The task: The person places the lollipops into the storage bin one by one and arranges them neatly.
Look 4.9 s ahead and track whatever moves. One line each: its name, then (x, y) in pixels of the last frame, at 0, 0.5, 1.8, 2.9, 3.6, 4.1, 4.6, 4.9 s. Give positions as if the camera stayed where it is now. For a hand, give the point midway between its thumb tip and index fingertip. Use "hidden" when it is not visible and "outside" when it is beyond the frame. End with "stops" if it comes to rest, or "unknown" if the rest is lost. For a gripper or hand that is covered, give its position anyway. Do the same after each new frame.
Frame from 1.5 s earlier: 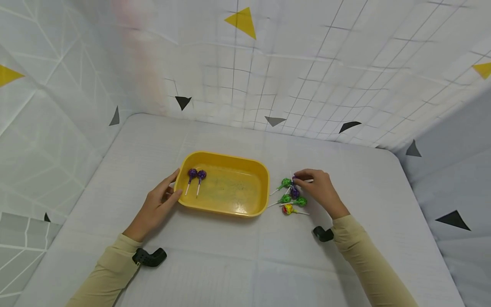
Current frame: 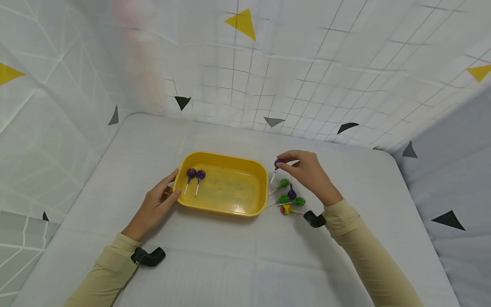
purple lollipop: (275, 169) (265, 168) (241, 169) (225, 168) (215, 169) (209, 176) (208, 181) (208, 181)
right hand: (282, 163) (270, 163) (245, 163) (228, 162) (217, 164) (211, 169) (210, 174) (209, 175)

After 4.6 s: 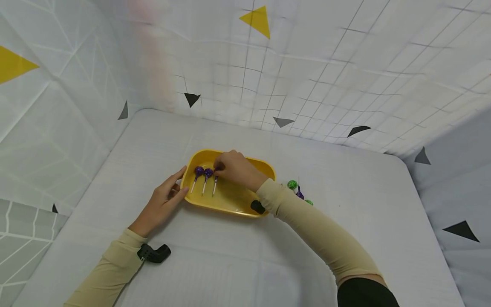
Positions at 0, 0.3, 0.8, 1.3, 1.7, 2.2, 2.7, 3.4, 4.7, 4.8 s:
right hand: (218, 173) (217, 174) (218, 174) (217, 174) (218, 174) (219, 174) (218, 174) (220, 174) (226, 167) (228, 167)

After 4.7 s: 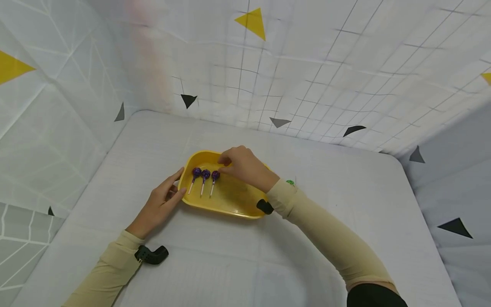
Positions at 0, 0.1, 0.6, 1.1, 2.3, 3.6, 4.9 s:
right hand: (223, 168) (225, 168) (237, 166) (256, 168) (294, 190) (302, 190) (305, 189)

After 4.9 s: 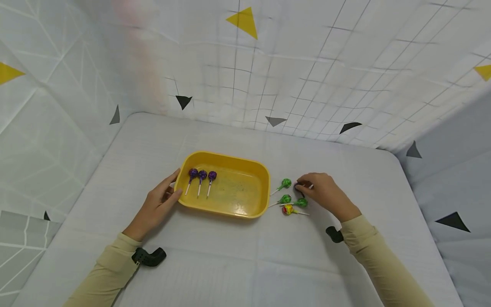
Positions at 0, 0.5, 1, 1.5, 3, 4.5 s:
purple lollipop: (298, 188) (299, 188) (301, 189) (303, 188) (291, 180) (260, 179)
right hand: (302, 187) (303, 186) (304, 187) (306, 185) (296, 174) (265, 173)

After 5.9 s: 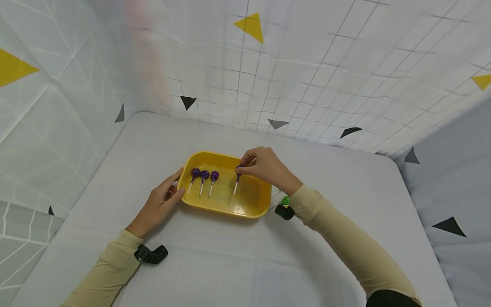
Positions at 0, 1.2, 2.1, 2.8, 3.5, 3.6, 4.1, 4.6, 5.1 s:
purple lollipop: (238, 177) (222, 183) stops
right hand: (243, 171) (225, 175) (224, 177) (225, 177) (242, 166) (247, 166) (277, 169) (291, 181) (290, 184)

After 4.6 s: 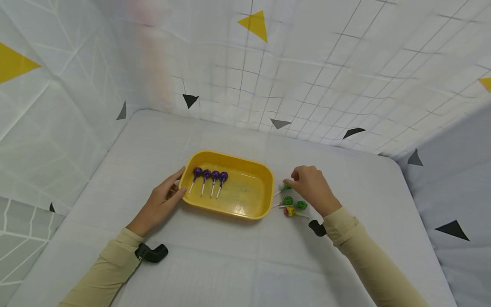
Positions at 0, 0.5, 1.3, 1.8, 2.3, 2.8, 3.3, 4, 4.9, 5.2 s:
green lollipop: (286, 187) (286, 187) (285, 187) (284, 186) (285, 183) (285, 180) (283, 177) (271, 177) (256, 178) (250, 180)
right hand: (293, 182) (292, 185) (291, 184) (290, 183) (289, 180) (290, 176) (288, 173) (275, 172) (259, 174) (254, 175)

